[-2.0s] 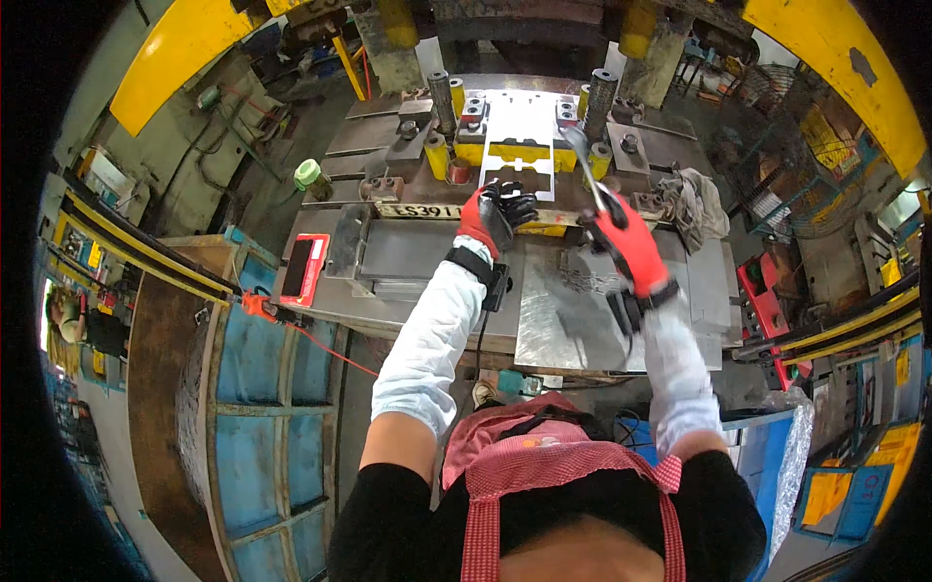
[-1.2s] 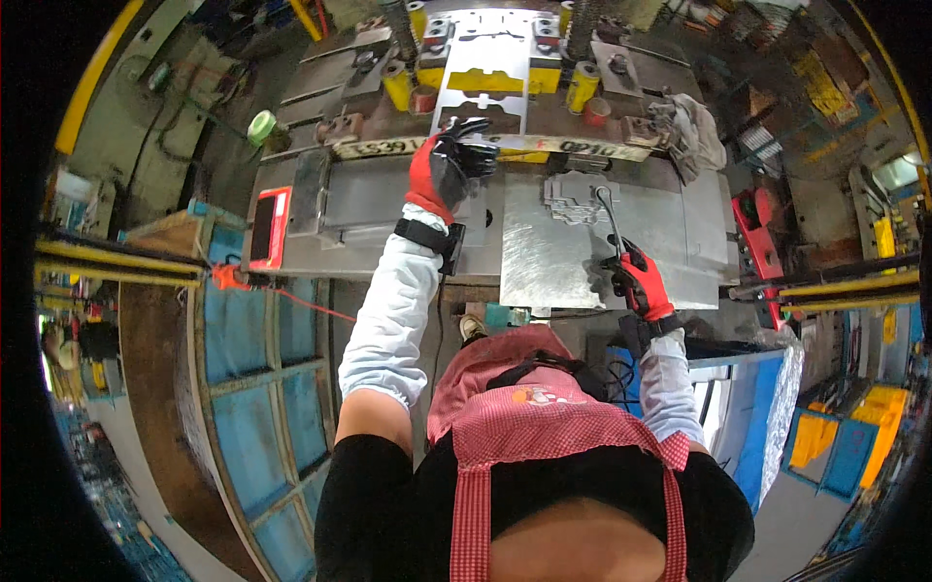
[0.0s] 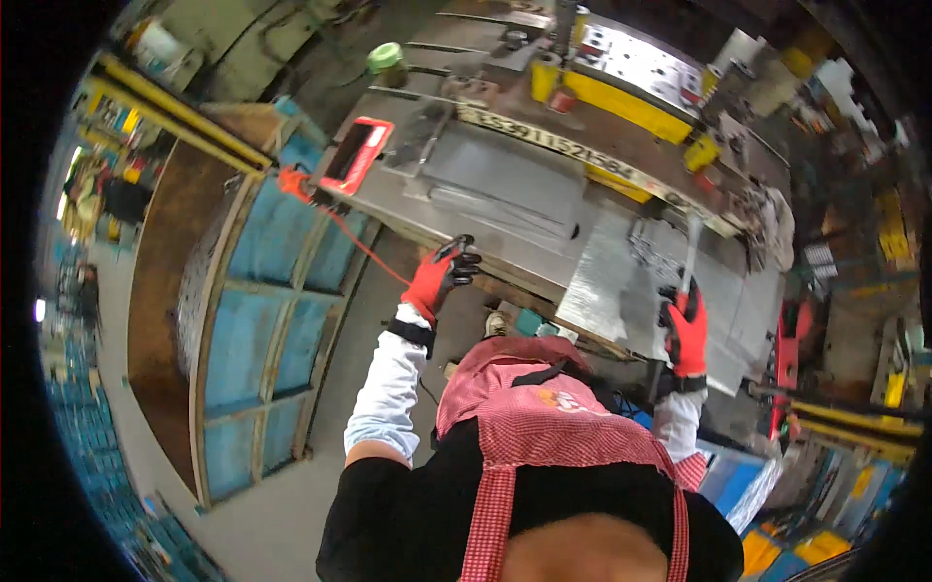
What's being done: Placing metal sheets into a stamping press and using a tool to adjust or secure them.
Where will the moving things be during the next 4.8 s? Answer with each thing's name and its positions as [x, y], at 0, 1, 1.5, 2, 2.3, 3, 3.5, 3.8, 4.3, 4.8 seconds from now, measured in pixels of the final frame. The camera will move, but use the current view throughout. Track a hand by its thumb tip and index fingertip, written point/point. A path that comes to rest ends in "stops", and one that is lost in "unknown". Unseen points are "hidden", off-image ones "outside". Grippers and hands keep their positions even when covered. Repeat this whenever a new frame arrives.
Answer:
metal pickup wand with round head: [689, 265] [628, 292] [657, 199] [668, 193] [713, 270] [725, 321] stops
rectangular metal sheet: [502, 180] [541, 182] [640, 96] [644, 104] [640, 104] [636, 97] [641, 98] stops
left hand: [457, 248]/[469, 239] [517, 236]/[530, 211] [600, 93]/[602, 100] [606, 128]/[626, 142] [606, 126]/[623, 137] [598, 120]/[612, 123] stops
right hand: [670, 306]/[686, 278] [644, 345]/[640, 303] [653, 264]/[650, 244] [665, 249]/[665, 243] [694, 302]/[705, 280] [704, 331]/[702, 334] stops

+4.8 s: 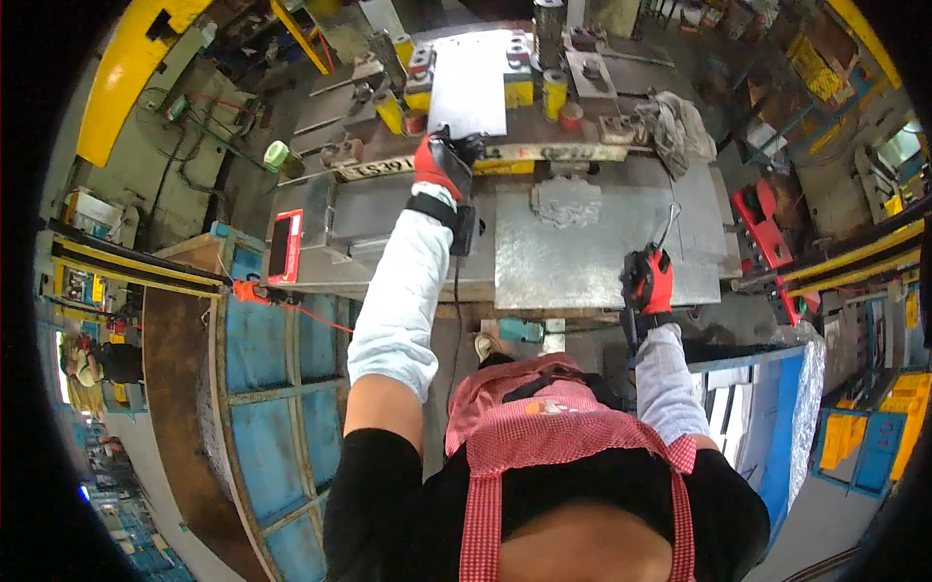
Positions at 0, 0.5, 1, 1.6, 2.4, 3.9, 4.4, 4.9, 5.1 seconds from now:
metal pickup wand with round head: [666, 233] [494, 58] [606, 215] [663, 225] [669, 240] [670, 241] [648, 200] [487, 50] [560, 99]
small stamped metal piece: hidden hidden hidden hidden hidden hidden hidden [455, 45] [517, 56]
left hand: [439, 124]/[455, 118] [451, 126]/[481, 131] [445, 117]/[470, 118] [404, 168]/[419, 161] [411, 294]/[404, 274] [412, 289]/[403, 271] [417, 291]/[405, 275] [450, 159]/[462, 155] [457, 114]/[479, 108]
right hand: [641, 252]/[639, 258] [501, 76]/[499, 78] [607, 256]/[607, 233] [645, 259]/[652, 241] [654, 264]/[654, 257] [652, 264]/[654, 264] [629, 250]/[647, 213] [507, 77]/[503, 78] [565, 155]/[564, 131]

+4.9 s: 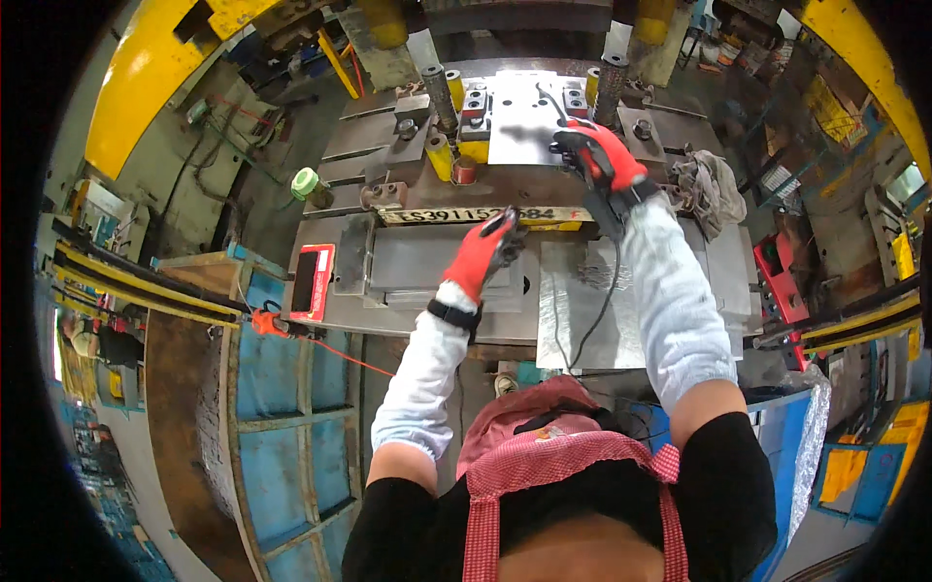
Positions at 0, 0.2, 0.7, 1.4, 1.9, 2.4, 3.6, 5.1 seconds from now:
metal pickup wand with round head: [558, 109] [627, 172] [658, 283] [587, 267] [559, 136] [684, 271] [695, 296] [661, 226]
rectangular metal sheet: [524, 121] [527, 123] [507, 128] [544, 266] [527, 140] [531, 142] [523, 138] [531, 140]
small stamped metal piece: [524, 99] [587, 120] [613, 260] hidden hidden hidden hidden hidden
left hand: [507, 219]/[516, 214] [515, 171]/[536, 166] [486, 172]/[487, 170] [474, 189]/[488, 178] [508, 188]/[538, 187] [508, 185]/[528, 182] [497, 179]/[516, 176] [505, 183]/[534, 181]
right hand: [577, 142]/[571, 142] [629, 232]/[627, 203] [653, 325]/[658, 299] [621, 317]/[611, 272] [567, 167]/[563, 164] [670, 297]/[680, 277] [680, 315]/[680, 318] [650, 260]/[649, 243]

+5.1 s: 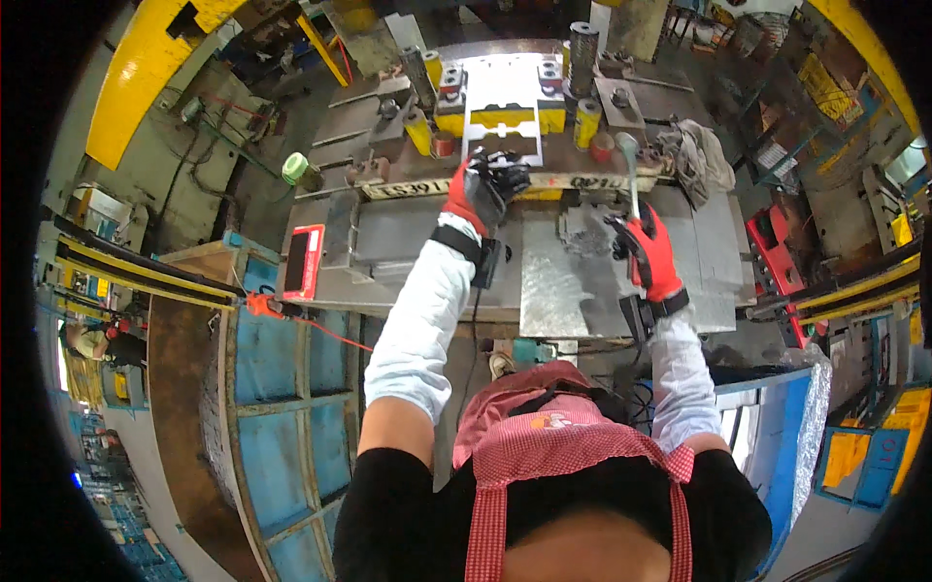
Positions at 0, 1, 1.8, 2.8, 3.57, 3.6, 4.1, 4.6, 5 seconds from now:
metal pickup wand with round head: [633, 186] [619, 246] hidden hidden [674, 240] stops
rectangular metal sheet: [501, 111] [487, 139] [163, 457] hidden hidden hidden hidden hidden hidden
left hand: [476, 153]/[504, 150] [445, 204]/[461, 191] [224, 386]/[229, 375] [498, 311]/[476, 280] [500, 313]/[477, 279] stops
right hand: [624, 221]/[623, 205] [627, 274]/[621, 260] [613, 227]/[604, 222] [639, 232]/[627, 226] [644, 234]/[632, 230] [645, 234]/[632, 230] [660, 245]/[646, 240] [669, 252]/[657, 251] [667, 256]/[660, 246]

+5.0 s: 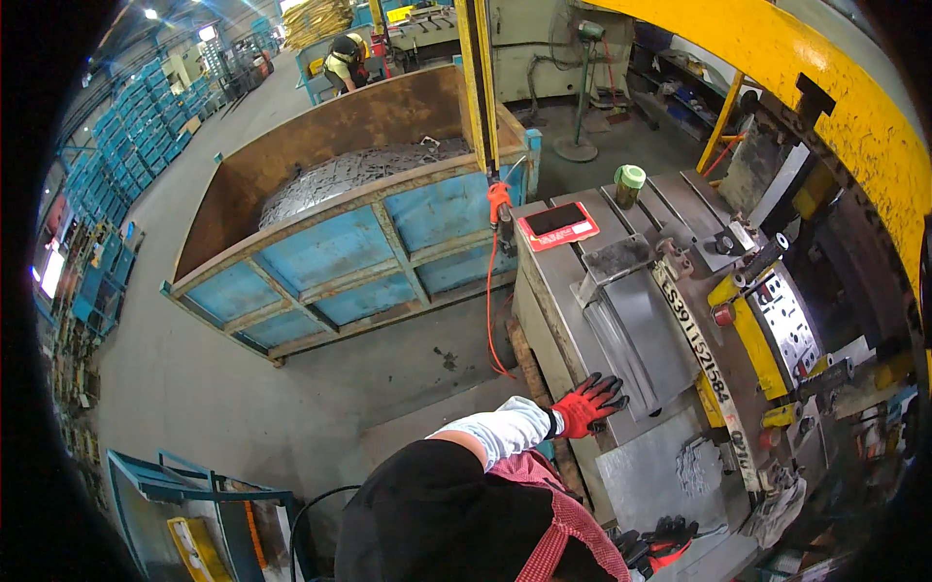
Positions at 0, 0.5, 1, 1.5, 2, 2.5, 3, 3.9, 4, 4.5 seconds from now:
metal pickup wand with round head: [708, 534] [707, 534] [708, 535] [707, 534] [706, 534] [692, 523] [701, 536] [696, 530] stops
right hand: [694, 534]/[698, 524] [695, 533]/[684, 522] [693, 532]/[688, 520] [697, 533]/[694, 523] [696, 531]/[693, 521] [685, 537]/[691, 523] [683, 532]/[691, 525] [676, 528]/[684, 523] stops

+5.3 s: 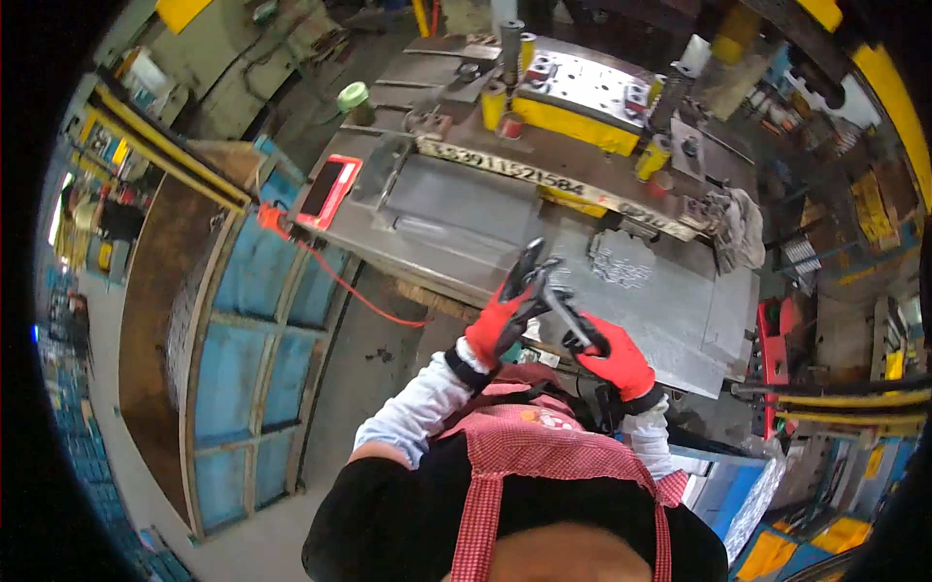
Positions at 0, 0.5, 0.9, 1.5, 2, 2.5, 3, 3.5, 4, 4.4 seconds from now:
metal pickup wand with round head: [565, 311] [499, 306] [552, 210] [571, 294] [609, 216] [615, 207] [691, 295] [693, 304] stops
rectangular metal sheet: [463, 201] [463, 201] [463, 201] [462, 219] [583, 123] [581, 120] [580, 117] [573, 114] stops
left hand: [539, 297]/[539, 256] [470, 285]/[474, 282] [473, 294]/[484, 282] [468, 261]/[476, 247] [555, 126]/[561, 129] [552, 147]/[575, 159] [548, 138]/[572, 152] [548, 140]/[564, 142] stops
right hand: [584, 355]/[581, 311] [542, 345]/[538, 304] [569, 253]/[570, 229] [602, 354]/[594, 306] [616, 281]/[620, 242] [623, 264]/[620, 253] [668, 317]/[677, 306] [669, 322]/[670, 321] stops

